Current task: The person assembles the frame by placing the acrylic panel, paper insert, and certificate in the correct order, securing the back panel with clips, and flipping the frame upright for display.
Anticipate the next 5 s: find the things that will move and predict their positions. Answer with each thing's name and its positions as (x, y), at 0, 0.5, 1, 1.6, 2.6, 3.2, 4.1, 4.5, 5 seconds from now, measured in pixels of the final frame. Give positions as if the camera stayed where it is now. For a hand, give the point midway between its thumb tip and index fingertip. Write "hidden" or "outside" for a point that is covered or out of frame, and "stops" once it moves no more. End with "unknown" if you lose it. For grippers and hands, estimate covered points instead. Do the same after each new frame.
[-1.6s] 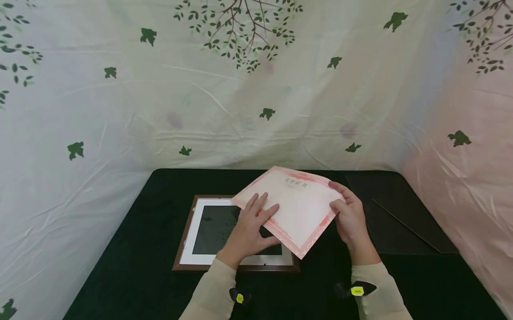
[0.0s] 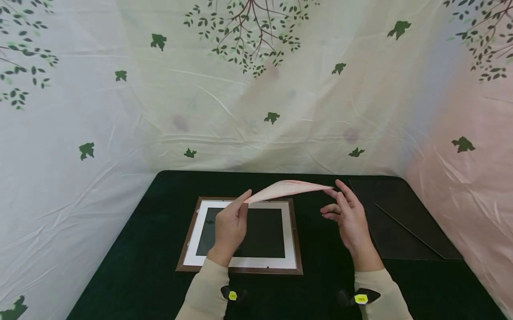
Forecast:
pink-bordered certificate with white back: (289, 188) (253, 182) (244, 191) (235, 192) (261, 193) (269, 202) (249, 228) (248, 231) (247, 232)
left hand: (251, 197) (231, 196) (218, 188) (206, 187) (216, 188) (212, 192) (205, 232) (205, 239) (210, 244)
right hand: (339, 186) (324, 193) (305, 203) (285, 212) (304, 202) (317, 199) (291, 217) (290, 220) (287, 221)

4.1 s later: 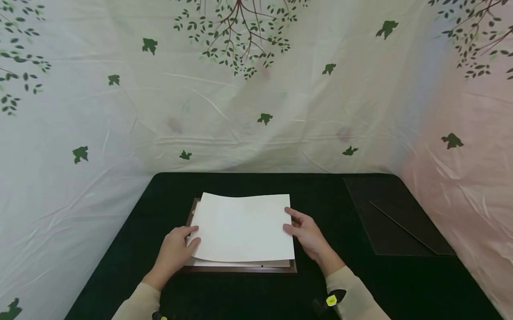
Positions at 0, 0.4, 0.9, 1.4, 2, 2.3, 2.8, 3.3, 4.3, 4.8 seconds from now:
left hand: (199, 233) (199, 240) (205, 244) (206, 246) (206, 246) (206, 246) (206, 247) (205, 247) (208, 244) (248, 237)
right hand: (285, 216) (284, 219) (281, 220) (281, 221) (282, 227) (281, 229) (281, 231) (281, 232) (333, 226) (396, 223)

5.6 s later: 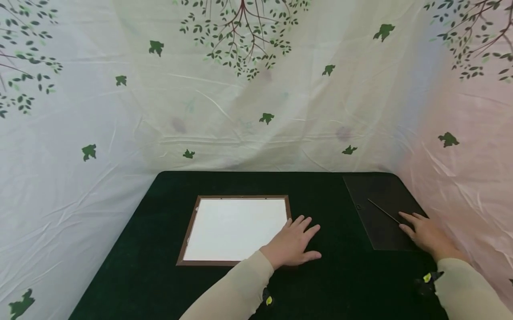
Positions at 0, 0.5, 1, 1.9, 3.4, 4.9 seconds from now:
black back panel with stand: (390, 211) (389, 214) (358, 213) (331, 213) (286, 187) (298, 178)
left hand: (321, 240) (320, 240) (328, 234) (321, 229) (260, 206) (268, 205)
right hand: (399, 219) (399, 218) (372, 213) (347, 217) (305, 208) (311, 193)

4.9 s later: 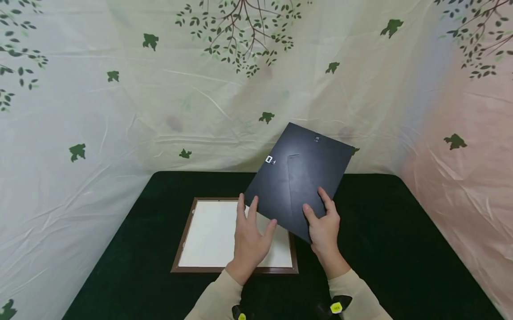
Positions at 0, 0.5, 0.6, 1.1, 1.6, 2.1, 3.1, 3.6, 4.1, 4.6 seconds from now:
black back panel with stand: (300, 180) (288, 186) (288, 186) (286, 186) (285, 190) (283, 195) (281, 202) (283, 207) (285, 206) (280, 200)
left hand: (267, 208) (280, 217) (278, 216) (268, 211) (258, 209) (256, 211) (257, 214) (255, 218) (253, 213) (236, 199)
right hand: (312, 196) (298, 206) (296, 207) (306, 199) (344, 185) (343, 186) (321, 202) (322, 200) (323, 197) (319, 195)

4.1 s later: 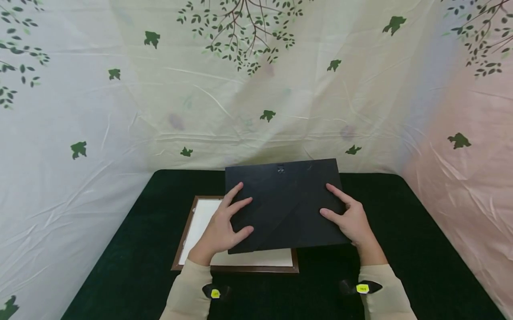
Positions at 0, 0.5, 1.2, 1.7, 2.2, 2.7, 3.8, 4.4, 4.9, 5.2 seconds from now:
black back panel with stand: (285, 205) (281, 199) (261, 215) (249, 225) (246, 230) (247, 232) (246, 234) (240, 233) stops
left hand: (254, 212) (236, 198) (224, 217) (212, 226) (208, 234) (212, 244) stops
right hand: (324, 196) (320, 194) (294, 206) (282, 214) (279, 217) (291, 215) (289, 247) (284, 246) stops

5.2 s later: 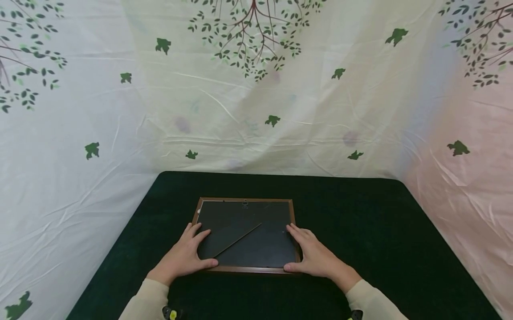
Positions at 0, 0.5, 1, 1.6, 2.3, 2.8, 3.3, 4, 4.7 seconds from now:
black back panel with stand: (244, 233) (244, 233) (244, 233) (244, 233) (244, 233) (244, 233) (245, 233) (280, 225) (281, 226)
brown wooden picture frame: (244, 235) (244, 235) (244, 235) (244, 235) (244, 235) (245, 234) (245, 234) (280, 227) (281, 228)

